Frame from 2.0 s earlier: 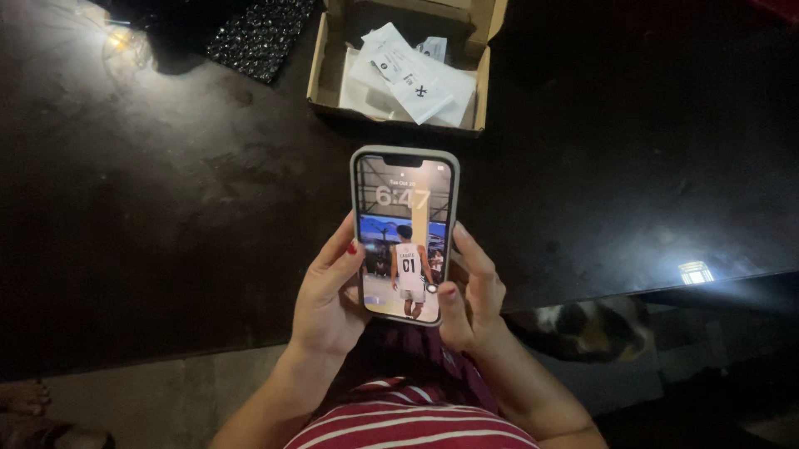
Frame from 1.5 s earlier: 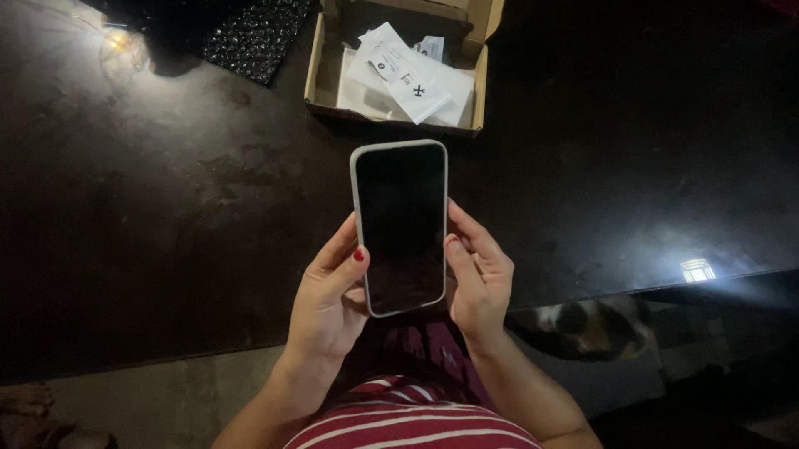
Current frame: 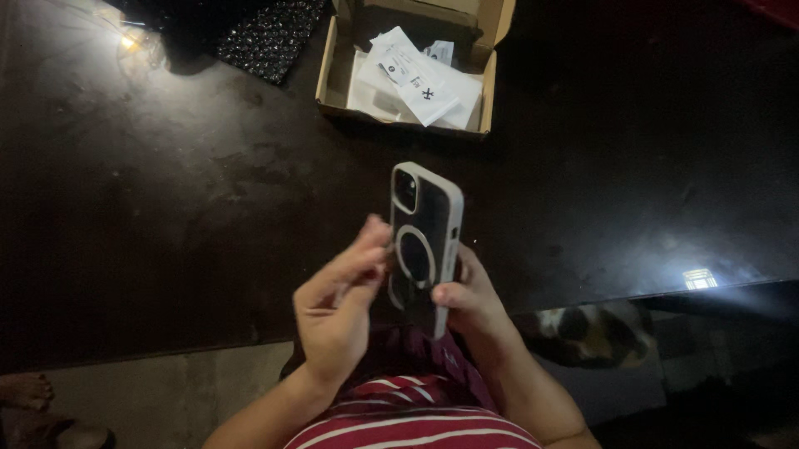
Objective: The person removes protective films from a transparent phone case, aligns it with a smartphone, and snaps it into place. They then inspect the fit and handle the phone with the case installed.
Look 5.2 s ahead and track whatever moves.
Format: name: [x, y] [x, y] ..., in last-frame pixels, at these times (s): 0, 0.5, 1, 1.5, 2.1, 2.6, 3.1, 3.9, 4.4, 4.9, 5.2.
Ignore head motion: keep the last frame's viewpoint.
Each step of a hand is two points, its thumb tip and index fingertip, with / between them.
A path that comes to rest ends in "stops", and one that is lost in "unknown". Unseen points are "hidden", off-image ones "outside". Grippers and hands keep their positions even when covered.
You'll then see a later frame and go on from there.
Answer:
dark smartphone in clear case with white ring: [423, 249] [434, 257] [409, 290] [406, 281] [409, 286] [430, 256] [400, 202] [363, 245] [385, 223] [403, 204] [418, 200]
left hand: [372, 278]/[375, 259] [338, 233]/[396, 213] [331, 240]/[406, 252] [330, 225]/[437, 224] [350, 224]/[395, 247] [364, 259]/[374, 201] [337, 277]/[333, 237] [311, 244]/[359, 229] [342, 217]/[376, 211] [367, 196]/[391, 200] [377, 193]/[399, 192]
right hand: [434, 291]/[403, 235] [500, 256]/[387, 246] [478, 253]/[350, 290] [453, 236]/[361, 244] [482, 268]/[361, 271] [476, 271]/[394, 244] [380, 248]/[442, 160] [388, 270]/[403, 220] [410, 252]/[427, 201] [428, 236]/[440, 189] [445, 241]/[459, 194]

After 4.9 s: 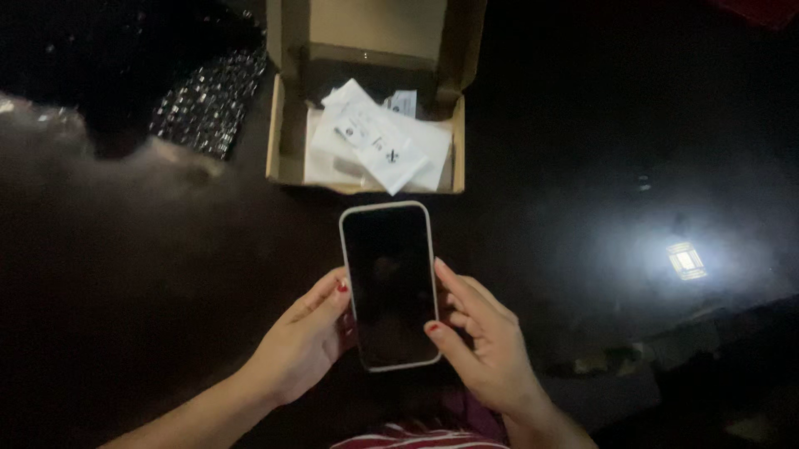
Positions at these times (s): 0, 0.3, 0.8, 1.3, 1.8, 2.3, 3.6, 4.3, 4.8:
dark smartphone in clear case with white ring: [390, 286] [407, 277] [410, 291] [410, 273] [412, 291] [413, 300] [410, 302] [418, 293] [368, 315]
left hand: [344, 283]/[374, 278] [355, 278]/[382, 269] [363, 283]/[384, 284] [362, 276]/[392, 264] [371, 290]/[379, 293] [371, 290]/[378, 293] [362, 305]/[380, 309] [373, 301]/[394, 293] [328, 343]/[350, 322]
right hand: [427, 325]/[433, 261] [447, 324]/[457, 264] [448, 320]/[458, 265] [450, 318]/[462, 269] [467, 325]/[470, 280] [465, 325]/[464, 278] [461, 334]/[470, 286] [472, 313]/[471, 273] [427, 318]/[413, 280]

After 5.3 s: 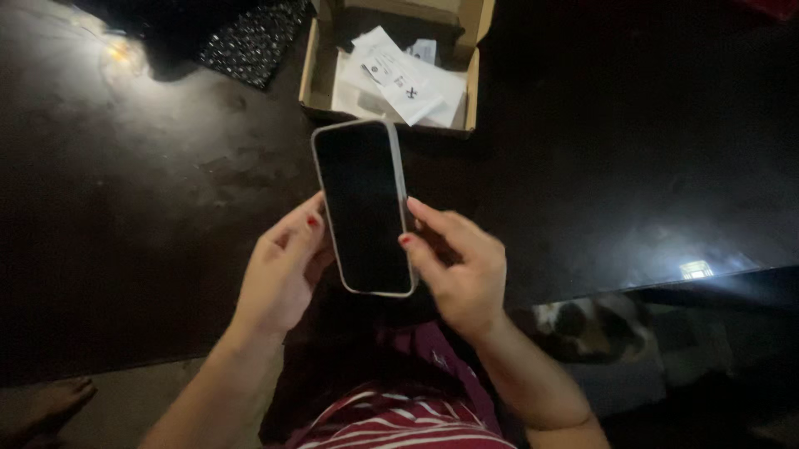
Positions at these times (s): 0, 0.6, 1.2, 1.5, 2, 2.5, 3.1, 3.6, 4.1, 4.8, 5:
dark smartphone in clear case with white ring: [365, 208] [348, 261] [379, 258] [383, 259] [386, 230] [403, 235] [396, 237] [373, 249] [372, 244] [368, 254] [371, 255]
left hand: [316, 222]/[334, 193] [331, 282]/[377, 221] [326, 254]/[379, 246] [332, 252]/[381, 245] [382, 288]/[372, 223] [353, 270]/[347, 221] [398, 294]/[361, 223] [332, 244]/[347, 214] [332, 265]/[337, 220] [333, 270]/[335, 240] [333, 272]/[334, 239]
right hand: [407, 239]/[412, 201] [384, 330]/[388, 316] [427, 281]/[434, 244] [428, 280]/[433, 243] [404, 296]/[405, 241] [452, 246]/[420, 225] [413, 280]/[406, 242] [408, 259]/[408, 218] [404, 247]/[407, 218] [406, 254]/[405, 224] [404, 258]/[406, 225]

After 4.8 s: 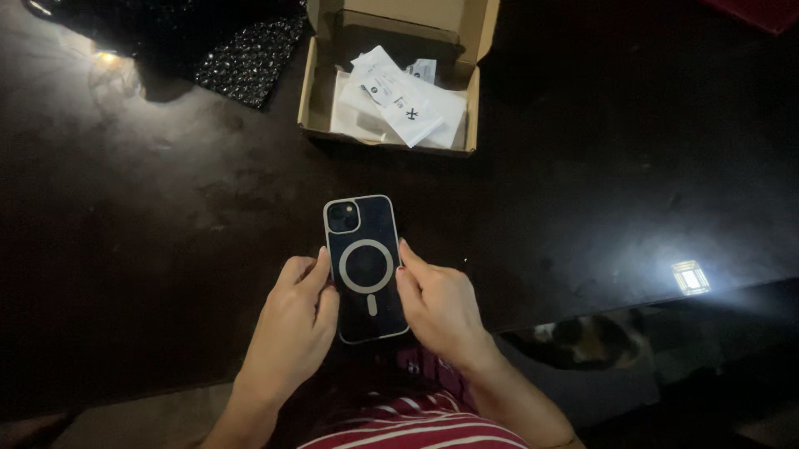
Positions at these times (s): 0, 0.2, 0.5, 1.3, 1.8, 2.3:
left hand: [332, 284]/[334, 254] [332, 286]/[332, 253] [330, 283]/[332, 251] [296, 270]/[281, 231] stops
right hand: [402, 268]/[401, 239] [400, 272]/[402, 240] [390, 275]/[404, 239] [423, 261]/[425, 225] stops

